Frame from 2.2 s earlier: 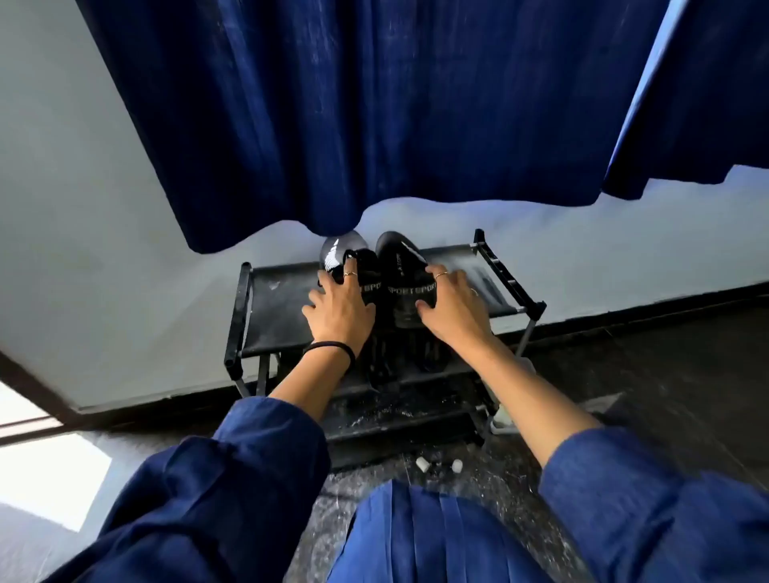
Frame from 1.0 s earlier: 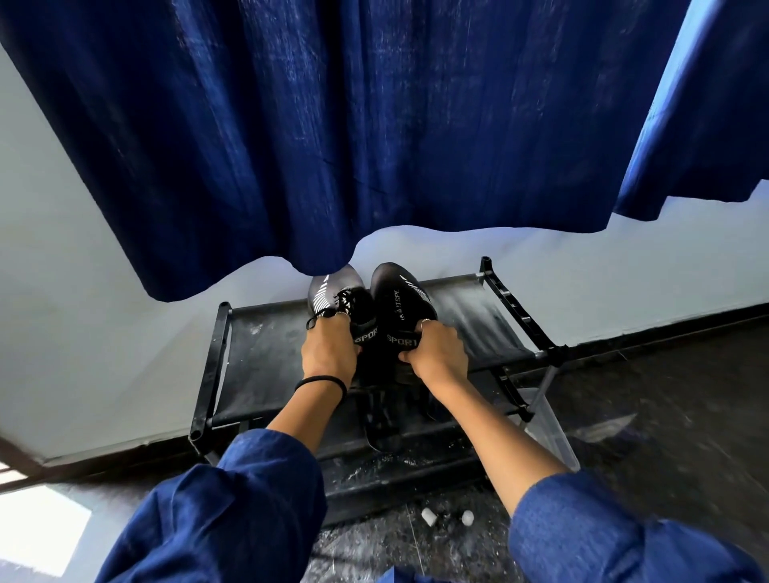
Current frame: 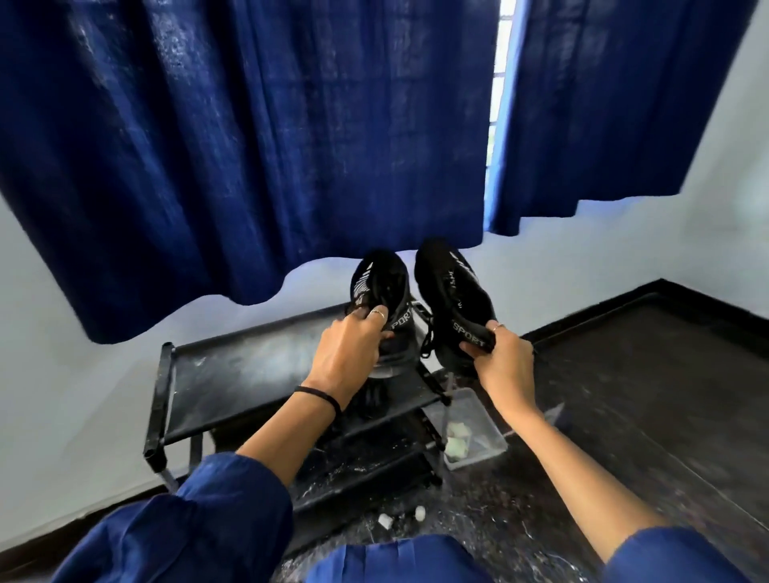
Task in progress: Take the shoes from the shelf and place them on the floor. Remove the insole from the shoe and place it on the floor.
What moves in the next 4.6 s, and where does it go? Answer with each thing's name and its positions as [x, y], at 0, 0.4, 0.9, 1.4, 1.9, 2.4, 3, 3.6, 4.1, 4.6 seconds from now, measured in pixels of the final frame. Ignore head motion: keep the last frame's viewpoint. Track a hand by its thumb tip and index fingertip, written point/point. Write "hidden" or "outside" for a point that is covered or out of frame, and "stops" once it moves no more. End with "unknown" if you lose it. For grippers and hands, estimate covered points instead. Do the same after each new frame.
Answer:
black sneaker with white stripes: [384, 307] [516, 389] [529, 473] [529, 486] [527, 484] [513, 480] stops
black sneaker with white stripes: [454, 303] [573, 407] [564, 516] [567, 525] [567, 519] stops
black insole: hidden hidden hidden hidden hidden [318, 410] [318, 410] [322, 409] [358, 426] [439, 526]
black insole: hidden hidden hidden hidden hidden [368, 391] [368, 391] [367, 390] [413, 392] [501, 541]
left hand: [380, 330]/[377, 324] [511, 407]/[507, 401] [508, 492]/[519, 482] [505, 516]/[520, 504] [503, 520]/[513, 506] [437, 488]/[443, 466] [334, 420]/[302, 420] [330, 421]/[310, 422] [351, 439]/[347, 438] [431, 535]/[429, 527]
right hand: [470, 348]/[470, 333] [577, 437]/[596, 423] [554, 539]/[569, 539] [558, 559]/[566, 561] [562, 561]/[565, 551] [478, 482]/[475, 460] [380, 402]/[385, 399] [371, 404]/[380, 393] [420, 413]/[421, 398] [517, 567]/[523, 544]

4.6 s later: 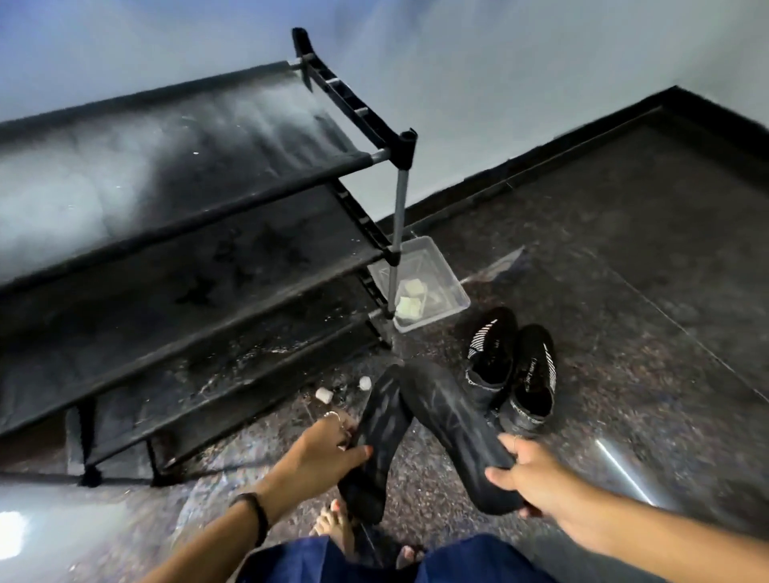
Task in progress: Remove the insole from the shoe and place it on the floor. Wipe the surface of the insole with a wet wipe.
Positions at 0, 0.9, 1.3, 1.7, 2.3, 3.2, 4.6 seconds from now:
black insole: [377, 442] [403, 407] [405, 412] stops
black insole: [463, 435] [433, 391] [430, 392] [414, 378] stops
clear plastic tub: [421, 284] [421, 284] [421, 284] [421, 284] [412, 285] [419, 307] [415, 308]
white wet wipe: [410, 308] [410, 308] [410, 308] [410, 308] [410, 308] [413, 337] [433, 382]
left hand: [366, 450]/[364, 442] [396, 426]/[390, 423] [398, 444]/[400, 437] [400, 446]/[400, 440] [400, 445]/[398, 447] [396, 449]/[393, 448] [399, 442]/[383, 403]
right hand: [483, 469]/[490, 434] [442, 439]/[439, 432] [445, 455]/[448, 451] [430, 394]/[430, 400] [418, 338]/[409, 321] [420, 332]/[418, 327] [433, 376]/[430, 370]

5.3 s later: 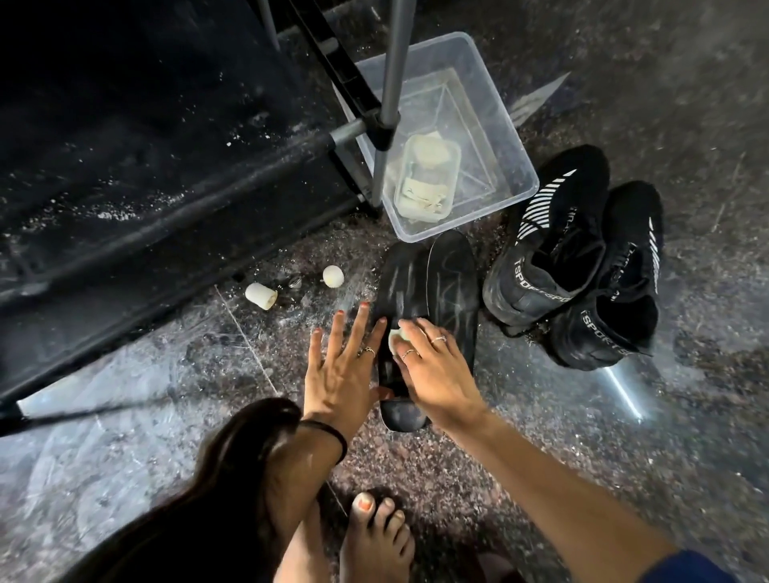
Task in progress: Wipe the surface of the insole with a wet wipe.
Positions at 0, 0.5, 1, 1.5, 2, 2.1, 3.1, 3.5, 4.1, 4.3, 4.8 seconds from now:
black insole: [400, 327] [402, 336] [403, 336] [405, 336] [394, 338] stops
white wet wipe: [396, 339] [413, 277] [420, 272] [435, 337] [425, 301] [393, 323] [375, 278] [379, 279] [389, 330] [394, 307] [379, 339]
left hand: [381, 378]/[377, 310] [385, 382]/[378, 311] [385, 378]/[377, 310] [389, 379]/[375, 309] [386, 384]/[366, 314] [385, 384]/[366, 314] [380, 382]/[365, 312] [380, 382]/[365, 313] [387, 385]/[354, 304] stops
right hand: [400, 358]/[394, 336] [432, 288]/[412, 284] [433, 282]/[418, 280] [442, 338]/[429, 340] [432, 306]/[422, 303] [403, 330]/[396, 330] [396, 281]/[379, 278] [395, 283]/[384, 286] [401, 337]/[392, 336] [409, 312]/[395, 315] [387, 337]/[384, 344]

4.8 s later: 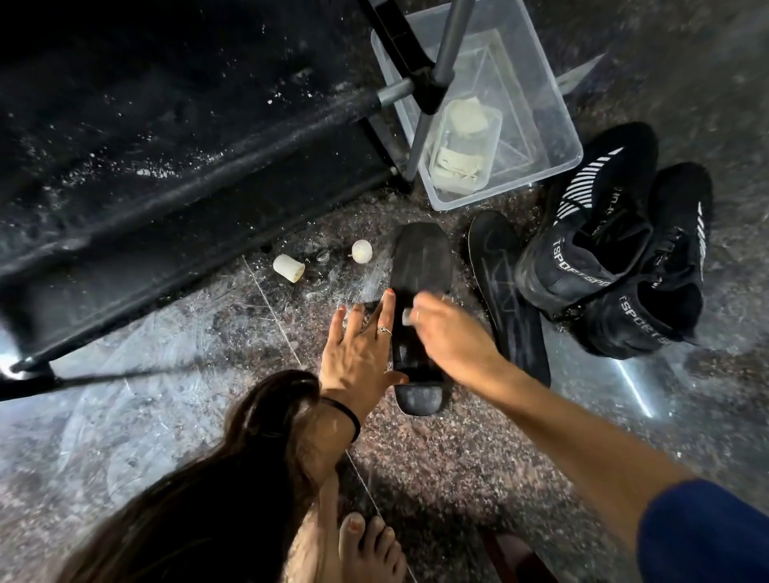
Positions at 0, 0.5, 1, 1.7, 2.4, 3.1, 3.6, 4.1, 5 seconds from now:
white wet wipe: [408, 316] [405, 319] [402, 279] [428, 269] [432, 276] [394, 370] [409, 374] [399, 356] [419, 380]
right hand: [415, 315]/[412, 322] [408, 317]/[414, 328] [414, 286]/[407, 291] [443, 277]/[433, 281] [447, 286]/[434, 290] [387, 384]/[389, 393] [401, 384]/[407, 391] [413, 357]/[406, 355] [430, 381]/[417, 372]

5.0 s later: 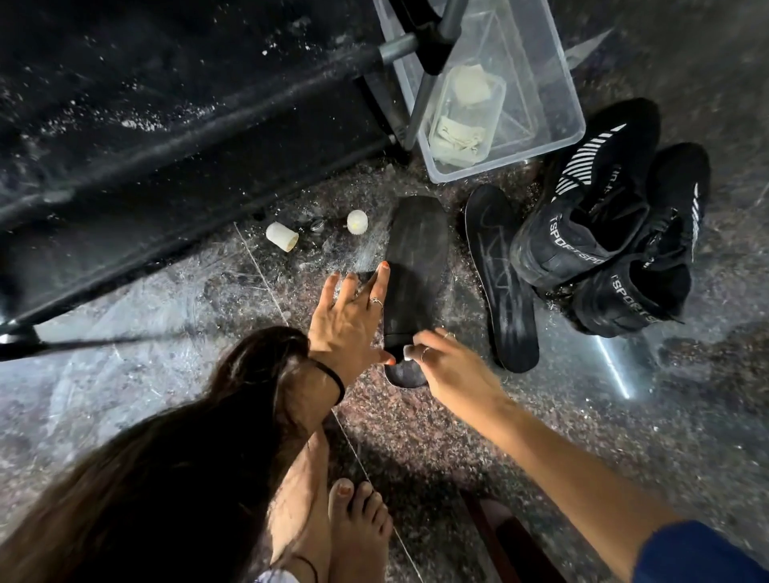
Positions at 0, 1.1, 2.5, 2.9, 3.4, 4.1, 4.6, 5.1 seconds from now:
white wet wipe: [411, 352] [408, 368] [417, 220] [400, 260] [400, 243] [430, 210] [393, 260] [407, 272]
right hand: [422, 354]/[409, 345] [423, 390]/[407, 366] [432, 229]/[418, 232] [421, 266]/[406, 272] [416, 249]/[407, 255] [447, 217]/[430, 214] [409, 267]/[398, 273] [412, 276]/[416, 291]

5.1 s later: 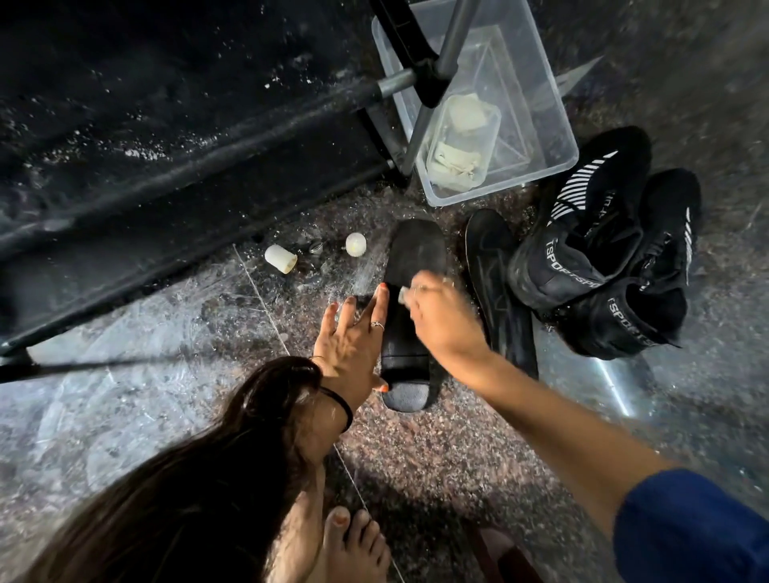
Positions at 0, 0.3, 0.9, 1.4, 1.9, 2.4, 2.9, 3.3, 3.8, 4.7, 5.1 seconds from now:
white wet wipe: [405, 295] [434, 258] [435, 242] [419, 232] [395, 255] [411, 265] [420, 277] [420, 333] [410, 292] [434, 238] [417, 247]
right hand: [410, 298]/[414, 313] [452, 269]/[437, 271] [452, 247]/[441, 251] [437, 237]/[424, 233] [416, 271]/[398, 272] [430, 282]/[414, 282] [440, 289]/[422, 288] [432, 339]/[420, 341] [423, 300]/[416, 304] [449, 244]/[437, 241] [428, 241]/[420, 238]

